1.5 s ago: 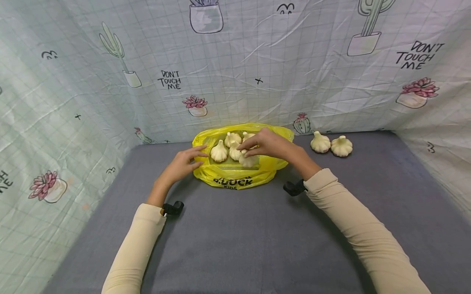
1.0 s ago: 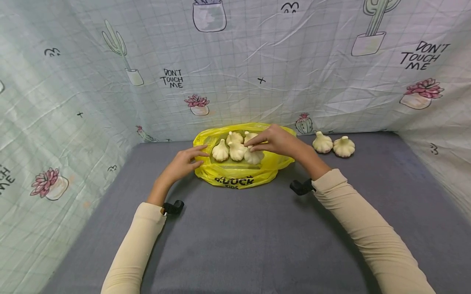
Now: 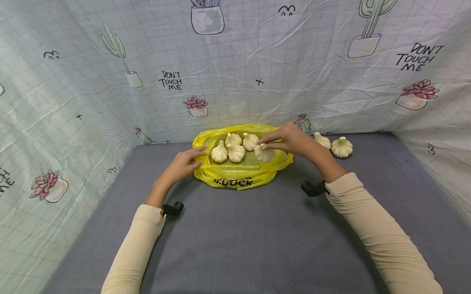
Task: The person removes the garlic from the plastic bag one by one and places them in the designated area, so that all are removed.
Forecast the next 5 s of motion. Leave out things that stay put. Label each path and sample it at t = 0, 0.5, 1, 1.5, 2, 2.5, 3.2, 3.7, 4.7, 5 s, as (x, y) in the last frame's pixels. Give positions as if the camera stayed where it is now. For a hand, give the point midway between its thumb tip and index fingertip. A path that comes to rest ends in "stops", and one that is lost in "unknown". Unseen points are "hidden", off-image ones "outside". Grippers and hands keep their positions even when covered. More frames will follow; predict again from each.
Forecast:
white garlic bulb: (264, 153) (272, 152) (279, 150) (291, 148) (305, 146) (323, 144) (341, 144) (351, 142) (365, 141) (368, 141)
right hand: (261, 148) (268, 147) (277, 144) (290, 141) (305, 141) (325, 138) (342, 134) (355, 135) (369, 133) (370, 132)

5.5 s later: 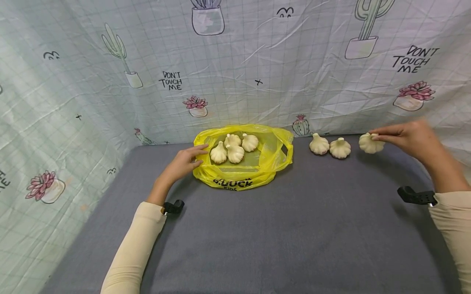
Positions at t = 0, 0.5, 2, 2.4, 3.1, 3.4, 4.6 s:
white garlic bulb: (371, 143) (370, 146) (360, 152) stops
right hand: (372, 136) (370, 140) (358, 141) (356, 135) (312, 142) (292, 145) (233, 144)

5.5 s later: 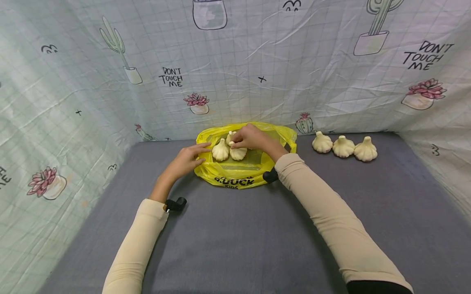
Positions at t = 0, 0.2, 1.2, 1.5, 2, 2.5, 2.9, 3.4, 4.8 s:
white garlic bulb: (238, 152) (239, 152) (248, 156) (252, 156) (261, 155) (271, 156) (278, 156) (289, 158) (309, 161)
right hand: (230, 147) (231, 147) (241, 152) (245, 151) (254, 151) (266, 151) (274, 151) (284, 153) (307, 156)

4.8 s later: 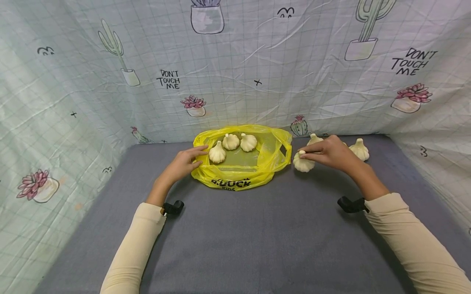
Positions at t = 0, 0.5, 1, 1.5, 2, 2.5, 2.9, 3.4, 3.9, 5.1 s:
white garlic bulb: (303, 162) (310, 162) (312, 163) (315, 163) (318, 163) (318, 162) stops
right hand: (301, 157) (307, 157) (309, 158) (313, 158) (315, 157) (316, 155) (317, 155) (317, 153) (315, 149) (270, 145)

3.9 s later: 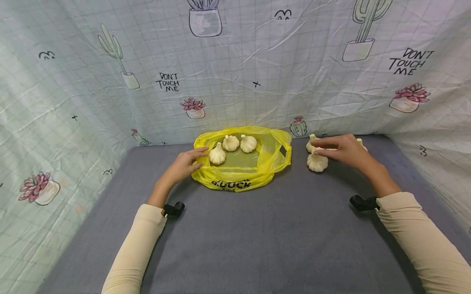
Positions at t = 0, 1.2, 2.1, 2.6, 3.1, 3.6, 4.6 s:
white garlic bulb: (248, 144) (248, 144) (248, 144) (248, 144) (249, 144) (249, 145) (258, 152)
right hand: (314, 149) (269, 146) (247, 140) (242, 138) (241, 138) (242, 139) (253, 146)

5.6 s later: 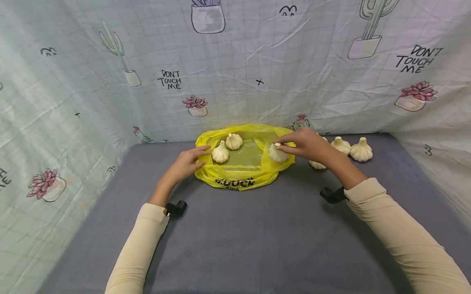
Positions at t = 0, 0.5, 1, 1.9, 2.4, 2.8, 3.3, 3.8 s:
white garlic bulb: (279, 153) (288, 154) (300, 156) (316, 154) (326, 155) (334, 155) (339, 157) (344, 158)
right hand: (275, 147) (286, 148) (298, 149) (317, 147) (328, 148) (337, 148) (341, 150) (344, 150)

